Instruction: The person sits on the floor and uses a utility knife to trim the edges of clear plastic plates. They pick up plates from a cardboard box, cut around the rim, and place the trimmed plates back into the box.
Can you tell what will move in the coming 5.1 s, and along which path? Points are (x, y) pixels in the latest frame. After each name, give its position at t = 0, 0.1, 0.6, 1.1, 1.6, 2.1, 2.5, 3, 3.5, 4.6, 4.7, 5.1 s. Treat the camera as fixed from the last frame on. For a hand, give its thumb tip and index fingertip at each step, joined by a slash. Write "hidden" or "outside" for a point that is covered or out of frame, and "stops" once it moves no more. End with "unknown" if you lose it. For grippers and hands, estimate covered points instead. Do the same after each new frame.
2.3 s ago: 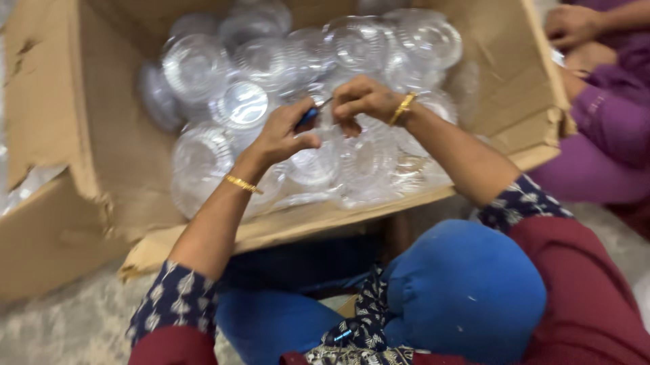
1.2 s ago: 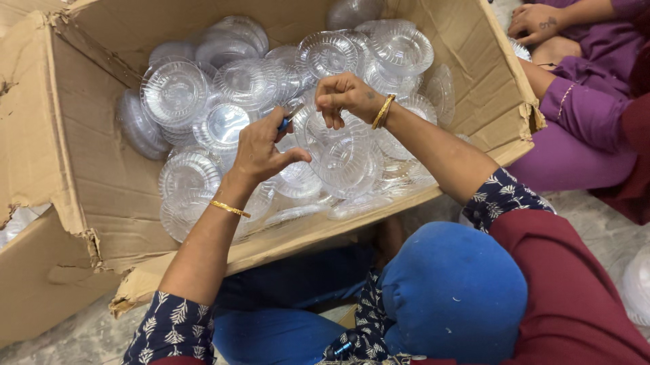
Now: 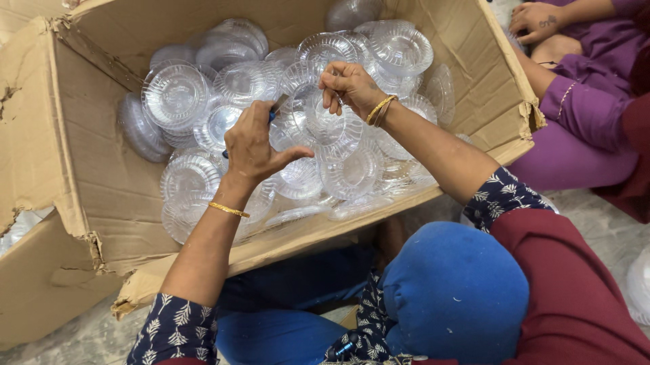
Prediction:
blue-handled utility knife: (266, 119) (267, 119) (274, 137) (263, 112) (264, 131) (261, 114) (261, 111) (264, 121) (254, 116) (260, 126) (261, 130) (254, 123)
left hand: (317, 155)/(276, 112) (316, 153)/(276, 118) (316, 138)/(286, 137) (312, 133)/(271, 106) (308, 127)/(279, 125) (309, 140)/(271, 113) (308, 136)/(273, 110) (303, 134)/(273, 122) (294, 132)/(261, 115) (299, 143)/(266, 130) (297, 133)/(269, 133) (295, 140)/(262, 120)
right hand: (325, 74)/(325, 86) (324, 74)/(325, 86) (333, 74)/(334, 83) (335, 67)/(335, 75) (335, 64)/(335, 73) (328, 71)/(328, 81) (327, 72)/(329, 81) (327, 76)/(328, 85) (319, 80)/(321, 89) (320, 79)/(322, 88) stops

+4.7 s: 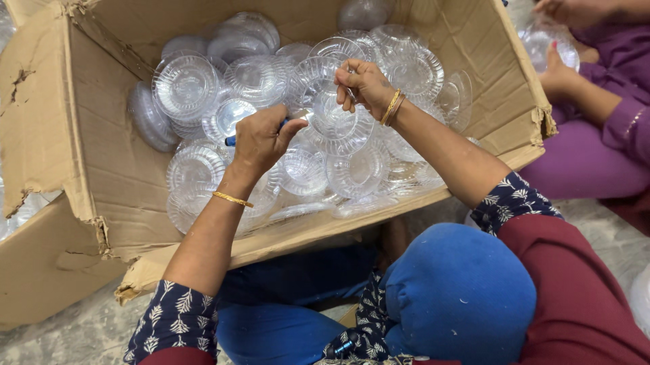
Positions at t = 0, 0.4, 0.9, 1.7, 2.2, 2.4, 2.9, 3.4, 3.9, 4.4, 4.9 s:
blue-handled utility knife: (274, 124) (268, 116) (269, 115) (270, 110) (275, 111) (271, 110) (266, 109) (277, 124) (270, 120) (258, 99) (259, 98)
clear plastic plate: (333, 107) (330, 106) (329, 104) (330, 101) (329, 100) (329, 103) (329, 105) (335, 99) (333, 95) (316, 97) (311, 95)
left hand: (310, 128)/(282, 127) (309, 134)/(276, 113) (308, 127)/(276, 114) (307, 121)/(278, 113) (311, 121)/(282, 114) (311, 128)/(279, 107) (307, 128)/(275, 108) (317, 131)/(285, 122) (311, 119)/(281, 116) (269, 93)/(270, 93) (273, 90)/(264, 68)
right hand: (338, 71)/(340, 81) (335, 69)/(336, 80) (336, 67)/(338, 78) (338, 68)/(340, 78) (341, 67)/(342, 77) (338, 69)/(339, 80) (336, 68)/(336, 78) (340, 63)/(339, 74) (342, 59)/(342, 71) (335, 67)/(338, 69) (330, 67)/(331, 62)

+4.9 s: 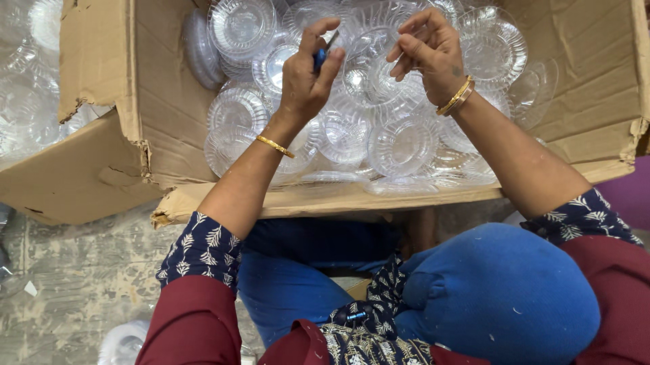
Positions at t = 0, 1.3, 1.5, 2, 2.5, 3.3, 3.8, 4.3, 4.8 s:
blue-handled utility knife: (320, 57) (268, 302) (284, 313) (286, 347) (274, 364) outside (294, 347) (267, 344) (277, 347)
clear plastic plate: (374, 63) (375, 341) (374, 344) outside outside outside outside outside outside
left hand: (337, 50)/(333, 23) outside/(277, 282) outside/(283, 304) outside/(287, 342) outside/(285, 353) outside outside/(294, 346) outside/(275, 331) outside/(271, 348)
right hand: (403, 36)/(404, 29) (368, 288)/(368, 272) (362, 297)/(361, 285) (352, 331)/(353, 326) (367, 317)/(373, 315) (369, 324)/(373, 320) (368, 329)/(371, 324) (335, 352)/(347, 349) (334, 351)/(346, 342)

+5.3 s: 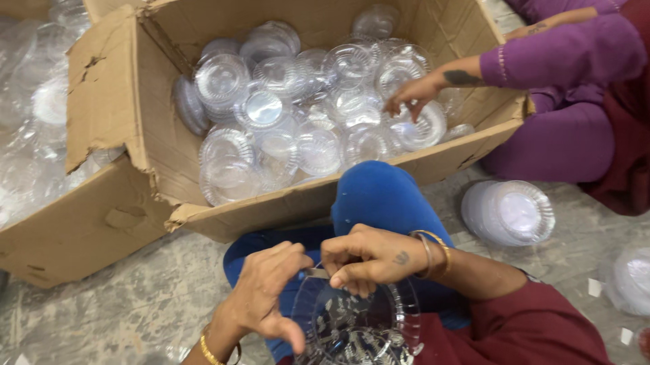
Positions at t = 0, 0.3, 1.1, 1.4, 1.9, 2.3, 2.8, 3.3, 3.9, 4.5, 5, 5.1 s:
blue-handled utility knife: (303, 272) (302, 275) (314, 262) (317, 265) (323, 247) (334, 254) (340, 253) (319, 268) (331, 262) (341, 237) (323, 282) (317, 272)
clear plastic plate: (356, 316) (354, 317) (351, 316) (357, 312) (365, 307) (378, 313) (385, 306) (389, 293) (390, 299) (387, 295) (386, 300) (386, 295)
left hand: (306, 354)/(306, 264) (306, 357)/(287, 297) (319, 273)/(306, 267) (323, 279)/(302, 273) (323, 253)/(318, 250) (341, 258)/(330, 262) (349, 312)/(344, 260) (346, 319)/(323, 270) (339, 325)/(326, 265) (346, 304)/(343, 236) (345, 318)/(319, 285) (338, 322)/(322, 274)
right hand: (333, 282)/(342, 278) (331, 284)/(340, 281) (343, 278)/(352, 279) (345, 276)/(354, 276) (350, 267)/(357, 267) (364, 269)/(364, 272) (371, 267)/(373, 267) (381, 256)/(378, 255) (376, 261)/(379, 263) (371, 259)/(373, 261) stops

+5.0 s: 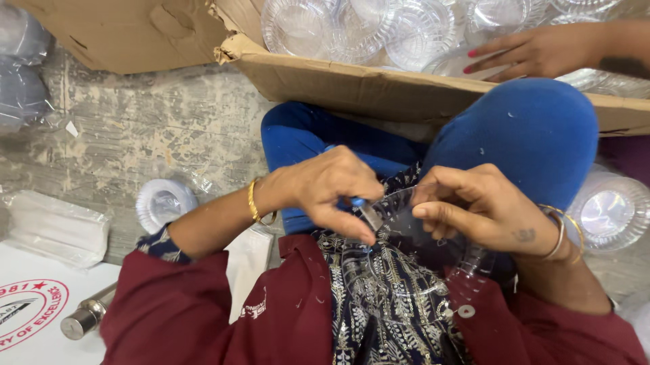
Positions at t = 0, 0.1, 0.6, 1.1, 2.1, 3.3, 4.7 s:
blue-handled utility knife: (359, 203) (359, 194) (324, 158) (365, 176) (352, 190) (367, 186) (359, 168)
clear plastic plate: (416, 253) (420, 250) (400, 206) (419, 246) (425, 249) (425, 249) (416, 232)
left hand: (365, 250)/(353, 204) (359, 255)/(362, 198) (359, 159)/(348, 162) (360, 246)/(369, 176) (349, 266)/(349, 191) (355, 267)/(370, 183) (380, 192)/(370, 179)
right hand: (421, 209)/(420, 208) (427, 207)/(424, 207) (442, 188)/(431, 141) (442, 192)/(416, 167) (441, 200)/(416, 177) (436, 200)/(415, 171) (427, 183)/(404, 156)

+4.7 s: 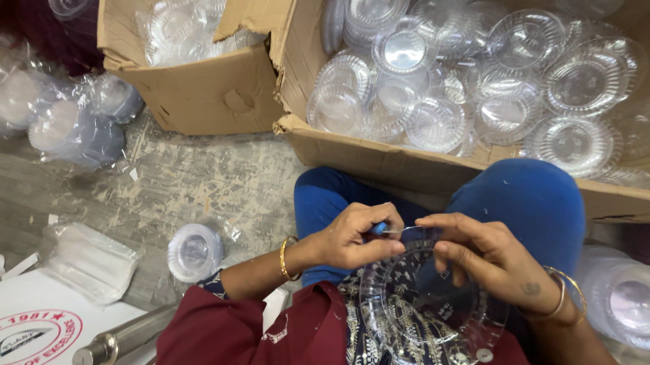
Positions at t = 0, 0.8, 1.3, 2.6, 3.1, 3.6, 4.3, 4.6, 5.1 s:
blue-handled utility knife: (380, 228) (352, 235) (299, 233) (369, 230) (394, 229) (386, 240) (379, 243) (377, 223) (365, 256)
clear plastic plate: (432, 296) (431, 276) (393, 281) (433, 301) (447, 306) (449, 299) (448, 283) stops
left hand: (398, 251)/(390, 239) (384, 231)/(380, 223) (314, 239)/(321, 222) (358, 308)/(381, 224) (370, 310)/(396, 228) (372, 309)/(377, 240) (382, 287)/(375, 240) (376, 278)/(375, 227) (381, 292)/(364, 253)
right hand: (441, 248)/(421, 222) (453, 245)/(434, 205) (426, 248)/(409, 212) (462, 255)/(440, 225) (471, 256)/(449, 226) (473, 250)/(455, 220) (473, 240)/(462, 211) stops

